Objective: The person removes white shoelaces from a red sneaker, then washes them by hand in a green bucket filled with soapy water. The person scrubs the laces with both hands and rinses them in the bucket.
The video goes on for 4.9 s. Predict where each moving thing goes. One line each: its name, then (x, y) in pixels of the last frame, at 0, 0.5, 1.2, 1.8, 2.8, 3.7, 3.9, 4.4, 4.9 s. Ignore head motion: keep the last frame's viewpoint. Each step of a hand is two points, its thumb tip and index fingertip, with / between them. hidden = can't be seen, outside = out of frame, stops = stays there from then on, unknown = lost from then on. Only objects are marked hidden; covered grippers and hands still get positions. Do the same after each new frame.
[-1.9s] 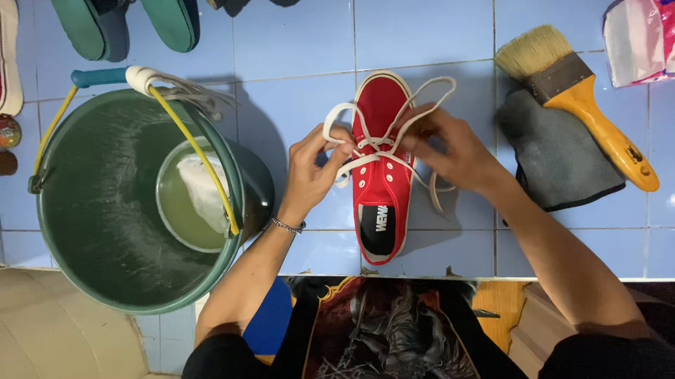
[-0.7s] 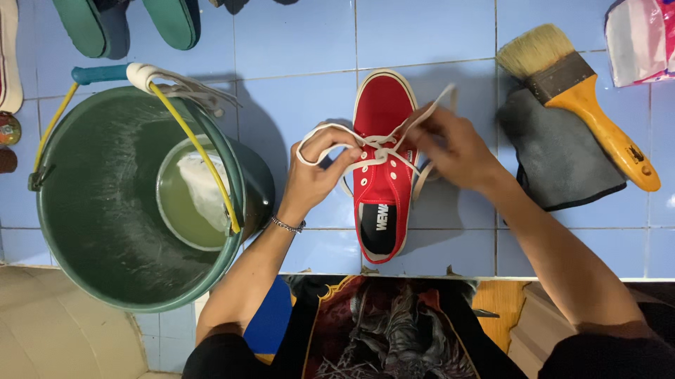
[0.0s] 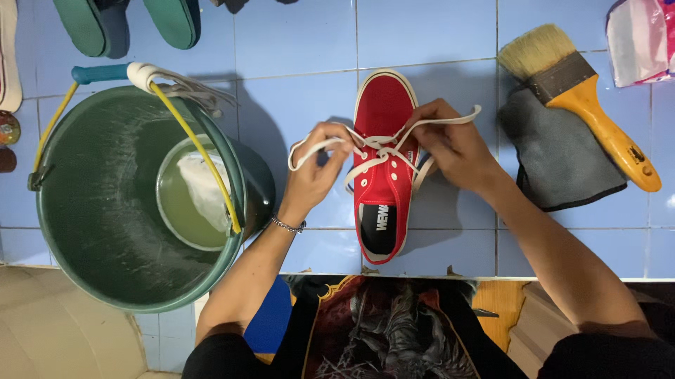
left hand: (350, 146)/(350, 148) (346, 144)/(349, 146) (357, 152)/(357, 152) (347, 143)/(349, 143) (352, 147)/(353, 152) (357, 154)/(351, 151) (359, 151)/(358, 157) (364, 159)/(360, 159) (330, 134)/(336, 144)
right hand: (412, 132)/(402, 127) (412, 133)/(403, 129) (405, 143)/(398, 144) (419, 127)/(409, 141) (412, 136)/(404, 139) (414, 136)/(403, 136) (404, 147)/(398, 144) (400, 156)/(393, 144) (411, 135)/(401, 136)

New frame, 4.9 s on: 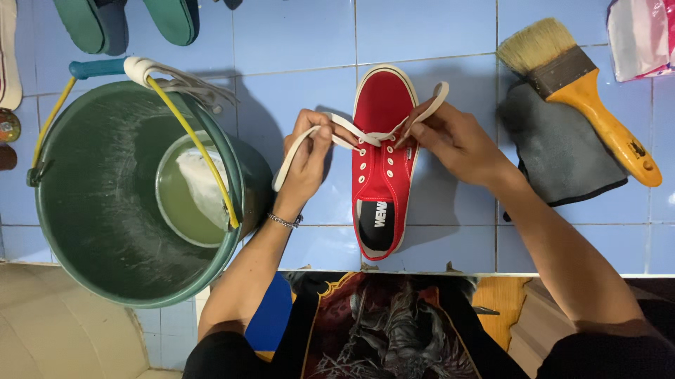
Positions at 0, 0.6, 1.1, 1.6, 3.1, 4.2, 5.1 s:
left hand: (328, 128)/(335, 139) (313, 165)/(323, 222) (365, 163)/(364, 144) (360, 152)/(357, 125) (370, 148)/(363, 116) (368, 137)/(370, 131) (358, 130)/(363, 137)
right hand: (410, 130)/(400, 131) (440, 184)/(485, 182) (397, 167)/(399, 159) (406, 140)/(408, 131) (393, 128)/(392, 124) (415, 114)/(408, 115) (400, 132)/(397, 133)

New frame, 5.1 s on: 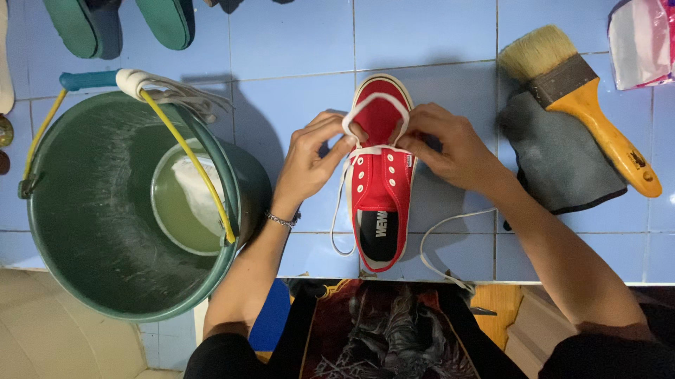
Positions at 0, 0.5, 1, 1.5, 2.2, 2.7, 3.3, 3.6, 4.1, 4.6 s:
white shoelace: (376, 147) (374, 147) (375, 147) (376, 148) (373, 148) (374, 148) (367, 147) (368, 148) (350, 123) (346, 123)
left hand: (356, 140)/(361, 147) (355, 138)/(362, 143) (354, 139)/(360, 146) (356, 141)/(362, 146) (352, 141)/(359, 144) (356, 140)/(358, 144) (330, 123)/(342, 140) (358, 139)/(358, 138) (369, 147)/(360, 137) (344, 135)/(346, 144)
right hand: (399, 141)/(396, 143) (400, 140)/(401, 135) (398, 145)/(396, 134) (395, 156)/(398, 147) (396, 150)/(399, 145) (406, 133)/(403, 126) (404, 135)/(403, 134) (399, 138)/(399, 141) (404, 135)/(403, 138) (408, 128)/(400, 131)

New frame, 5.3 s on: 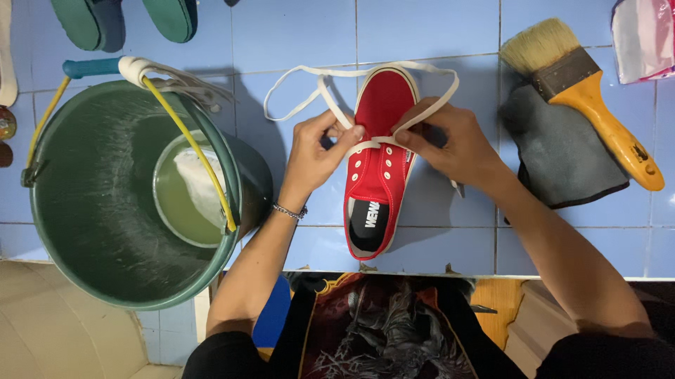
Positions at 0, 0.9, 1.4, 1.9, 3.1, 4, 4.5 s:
white shoelace: (337, 105) (330, 105) (331, 107) (329, 108) (344, 76) stops
left hand: (364, 137)/(357, 136) (341, 121)/(333, 110) (345, 126)/(340, 123) (340, 120)/(343, 124) (359, 132)/(353, 130) (336, 117)/(343, 127) (343, 120)/(344, 122)
right hand: (395, 140)/(397, 136) (418, 117)/(409, 117) (423, 114)/(417, 116) (421, 114)/(412, 116) (396, 137)/(400, 133) (423, 110)/(420, 113) (434, 100)/(431, 99)

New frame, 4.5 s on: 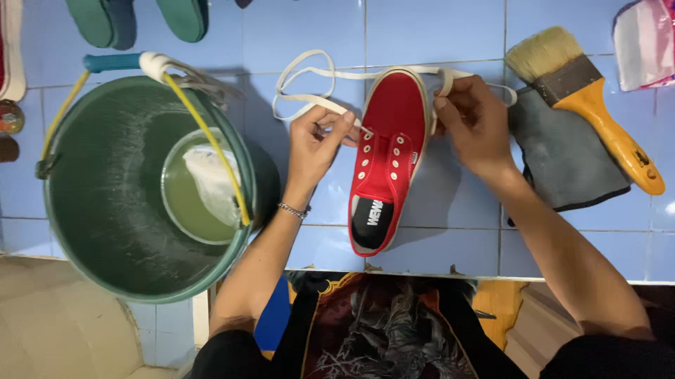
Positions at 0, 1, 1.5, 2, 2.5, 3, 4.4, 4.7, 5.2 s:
white shoelace: (353, 76) (314, 83) (316, 84) (310, 79) (316, 80) (316, 81) (311, 71) (295, 69) (305, 73)
left hand: (353, 121)/(353, 123) (349, 111)/(353, 116) (334, 106)/(336, 125) (312, 97)/(331, 100) (352, 124)/(357, 145) (360, 127)/(365, 143) (361, 136)/(361, 160) (354, 126)/(355, 155) (354, 123)/(361, 143)
right hand: (443, 103)/(439, 102) (349, 133)/(344, 119) (366, 102)/(346, 87) (359, 68)/(353, 74) (367, 148)/(373, 138) (369, 140)/(372, 126) outside (344, 98)/(355, 94) (345, 157)/(358, 145)

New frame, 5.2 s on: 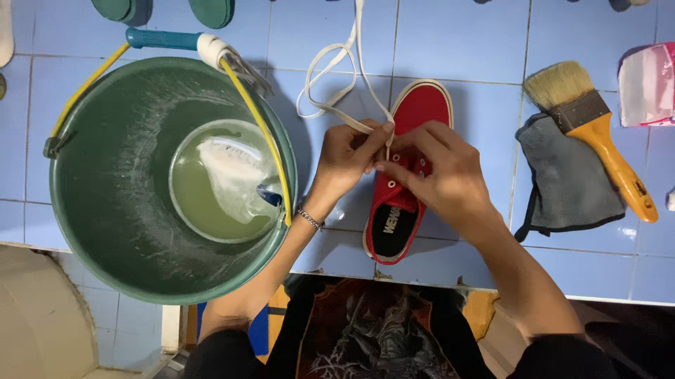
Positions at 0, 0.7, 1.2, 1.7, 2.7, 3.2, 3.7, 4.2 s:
white shoelace: (348, 76) (348, 76) (355, 73) (423, 182) (425, 275) (315, 321) (157, 211) (285, 22)
left hand: (389, 131)/(392, 151) (386, 126)/(402, 137) (399, 144)/(407, 131) (405, 223)/(364, 158) (438, 296)/(416, 307) (341, 356)/(319, 371) outside outside/(14, 244)
right hand: (380, 164)/(395, 154) (399, 145)/(399, 139) (451, 121)/(440, 119) (599, 142)/(660, 92) (533, 191)/(538, 124) (338, 310)/(318, 302) (478, 29)/(489, 15) outside

